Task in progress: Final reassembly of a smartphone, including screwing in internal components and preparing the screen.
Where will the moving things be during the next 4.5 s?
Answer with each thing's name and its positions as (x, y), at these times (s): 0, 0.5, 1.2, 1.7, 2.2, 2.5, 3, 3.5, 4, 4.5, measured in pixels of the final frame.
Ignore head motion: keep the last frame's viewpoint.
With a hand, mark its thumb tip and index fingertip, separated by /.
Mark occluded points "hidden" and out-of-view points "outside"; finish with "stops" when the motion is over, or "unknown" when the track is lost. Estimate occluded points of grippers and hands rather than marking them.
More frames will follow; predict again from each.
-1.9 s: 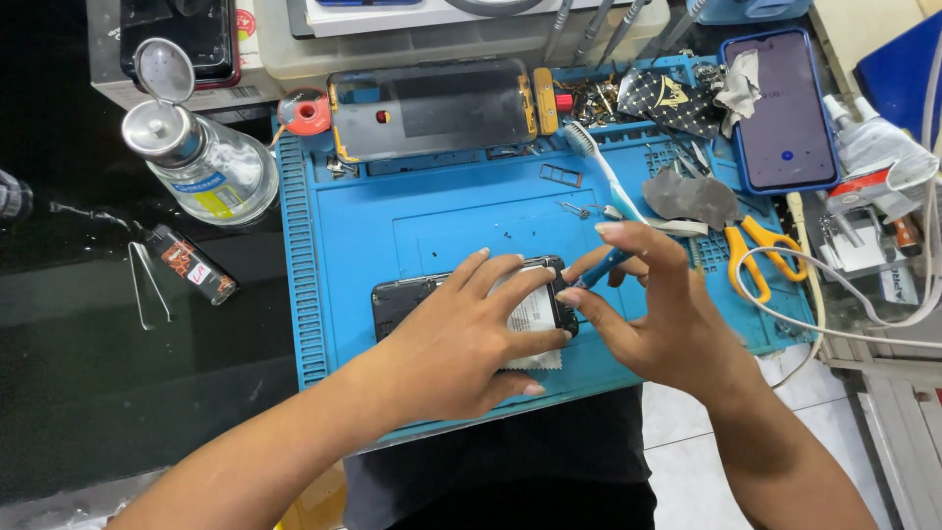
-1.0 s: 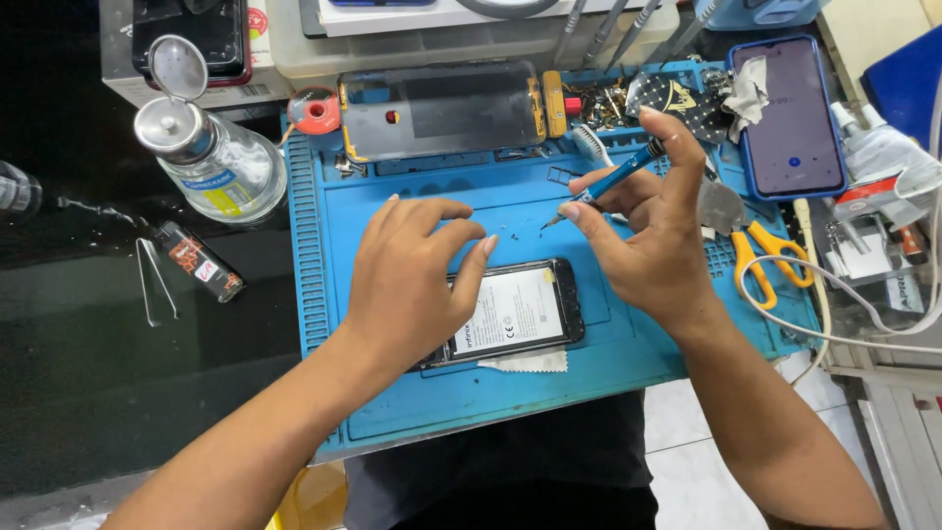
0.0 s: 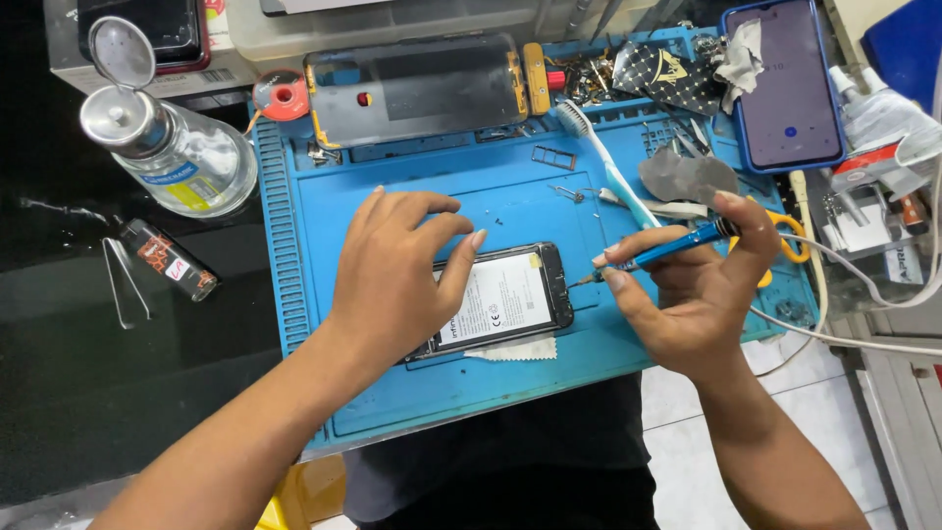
blue precision screwdriver: (656, 252) (649, 254) (653, 252) (653, 251) (649, 252) (649, 251) (643, 255) (610, 261) (603, 259) (596, 262)
left hand: (476, 240)/(468, 235) (476, 241)/(470, 235) (503, 260)/(492, 251) (499, 259)/(490, 251) (500, 260)/(490, 252) (501, 261)/(491, 253) (499, 261)/(490, 252) (465, 225)/(463, 221) stops
right hand: (615, 270)/(703, 213) (602, 273)/(686, 213) (617, 267)/(696, 210) (620, 267)/(693, 209) (615, 269)/(686, 210) (616, 267)/(688, 210) (608, 275)/(678, 222) (566, 298)/(620, 230) (564, 294)/(609, 229) (572, 294)/(596, 235)

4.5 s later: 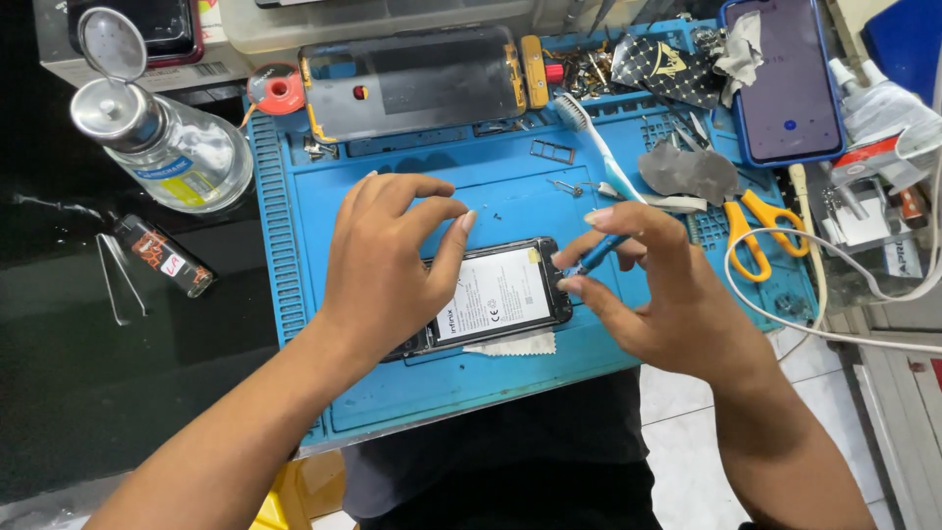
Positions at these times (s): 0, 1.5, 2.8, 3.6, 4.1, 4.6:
blue precision screwdriver: (596, 255) (659, 212) (645, 230) (612, 226) (612, 220) (600, 223)
right hand: (572, 288)/(596, 228) (619, 231)/(710, 159) (606, 249)/(681, 186) (566, 264)/(624, 196) (572, 258)/(620, 183) (572, 259)/(600, 190)

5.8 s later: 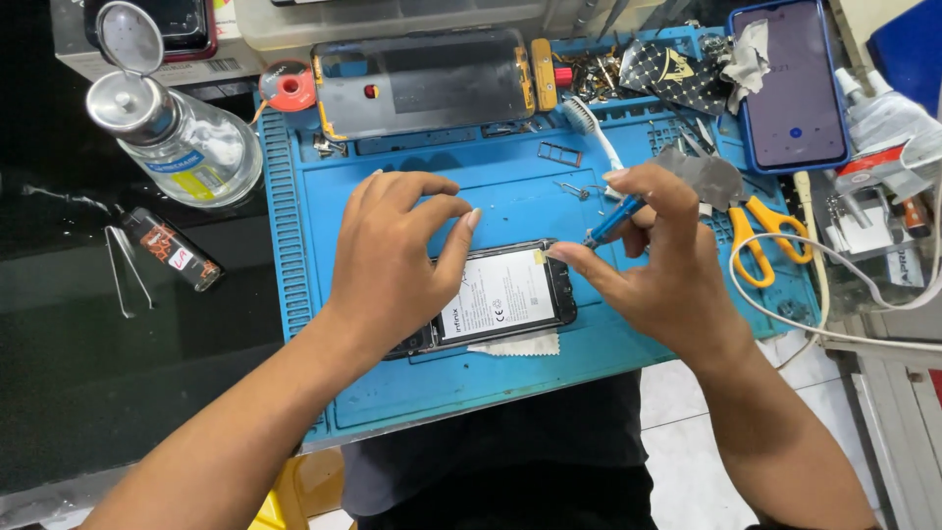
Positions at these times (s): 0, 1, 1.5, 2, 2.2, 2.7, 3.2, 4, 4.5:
blue precision screwdriver: (611, 222) (609, 233) (609, 233) (664, 236) (649, 249) (635, 250) (633, 250) (621, 257) (609, 259)
left hand: (471, 219)/(467, 214) (486, 231)/(481, 226) (485, 232)/(480, 227) (487, 231)/(481, 224) (486, 233)/(480, 225) (485, 232)/(479, 225) (485, 232)/(479, 225) (482, 228)/(475, 224) (473, 218)/(466, 216)
right hand: (560, 258)/(621, 188) (580, 264)/(615, 198) (581, 263)/(622, 202) (616, 240)/(714, 183) (604, 258)/(690, 200) (591, 266)/(665, 205) (591, 268)/(662, 208) (581, 298)/(641, 228) (577, 289)/(618, 224)

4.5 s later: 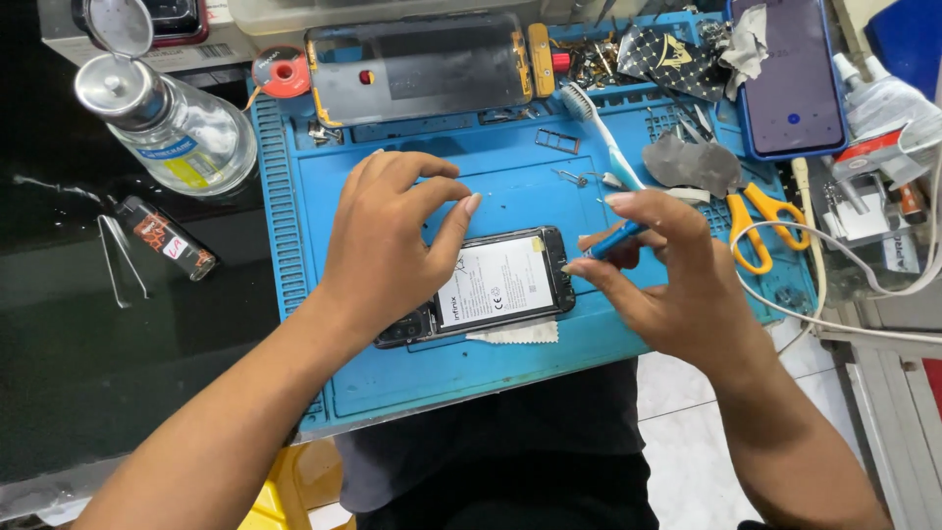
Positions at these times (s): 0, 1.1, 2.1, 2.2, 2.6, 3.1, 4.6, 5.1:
blue precision screwdriver: (609, 243) (560, 156) (605, 198) (605, 198) (606, 198) (607, 196) (664, 198) (654, 244)
left hand: (473, 203)/(466, 201) (470, 205)/(466, 200) (526, 255)/(512, 254) (527, 256)/(514, 251) (524, 255)/(513, 252) (524, 253)/(511, 252) (498, 250)/(515, 231) (501, 237)/(512, 225)
right hand: (577, 274)/(619, 207) (525, 187)/(578, 96) (567, 208)/(648, 130) (566, 208)/(650, 128) (565, 210)/(655, 126) (564, 208)/(659, 123) (609, 209)/(742, 128) (595, 267)/(712, 195)

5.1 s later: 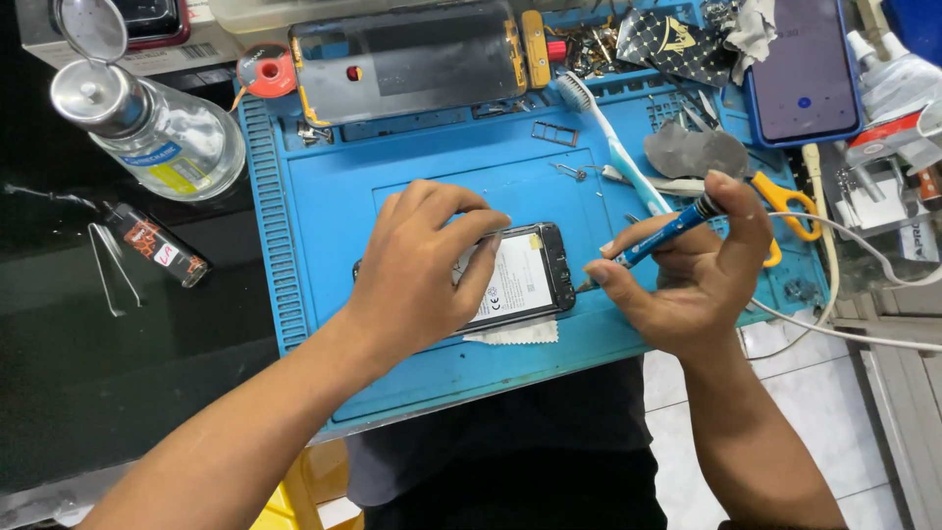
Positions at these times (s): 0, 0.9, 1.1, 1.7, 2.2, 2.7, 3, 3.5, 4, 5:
blue precision screwdriver: (653, 241) (581, 278) (594, 273) (609, 267) (615, 256) (618, 259) (609, 259) stops
left hand: (494, 237)/(505, 224) (495, 236)/(504, 224) (495, 239)/(503, 221) (492, 235)/(504, 221) (493, 234)/(501, 220) (491, 232)/(500, 220) (488, 229)/(497, 216) (468, 203)/(476, 186) (443, 181)/(453, 165) (318, 99)/(330, 79)
right hand: (592, 265)/(713, 189) (559, 317)/(586, 250) (551, 310)/(611, 239) (560, 302)/(641, 236) (564, 298)/(651, 227) (557, 298)/(656, 231) (562, 302)/(640, 216) (567, 297)/(640, 213) (570, 296)/(635, 216) (569, 297)/(645, 223)

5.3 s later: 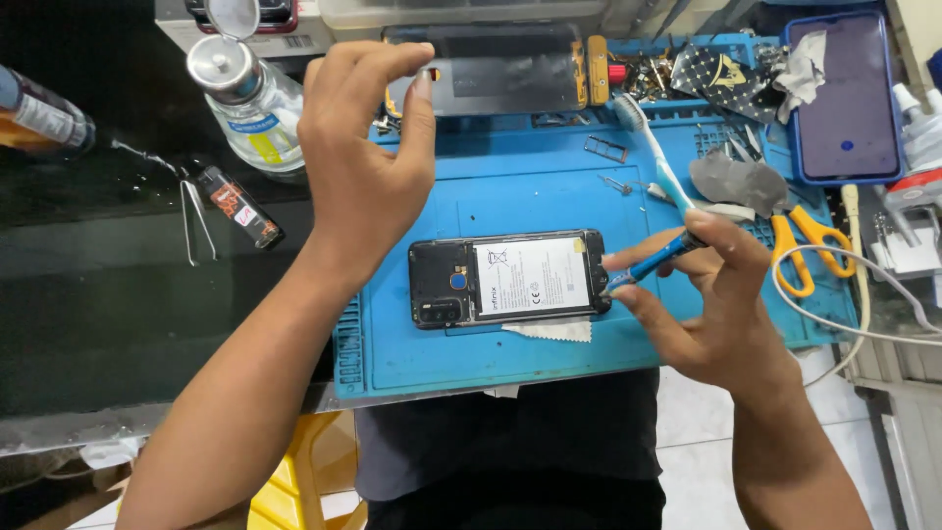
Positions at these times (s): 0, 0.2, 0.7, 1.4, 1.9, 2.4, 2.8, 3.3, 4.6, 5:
blue precision screwdriver: (649, 264) (655, 264) (656, 263) (662, 270) (661, 258) (714, 156) (651, 162) (626, 190) hidden hidden
black smartphone with exposed battery: (509, 278) (509, 278) (509, 278) (509, 278) (509, 278) (509, 278) (512, 278) (512, 278) (472, 165) (472, 170)
left hand: (417, 79)/(430, 56) (417, 84)/(429, 59) (411, 84)/(423, 62) (399, 76)/(407, 52) (408, 74)/(417, 50) (441, 96)/(447, 77) (506, 343)/(503, 225) (498, 344)/(500, 246) (455, 160)/(429, 86) (447, 119)/(504, 75)
right hand: (624, 292)/(688, 229) (612, 298)/(702, 232) (605, 297)/(699, 230) (614, 298)/(709, 254) (629, 279)/(706, 223) (682, 168)/(805, 77) (641, 196)/(657, 149) (621, 212)/(623, 168) (511, 217)/(516, 187) (545, 205)/(537, 159)

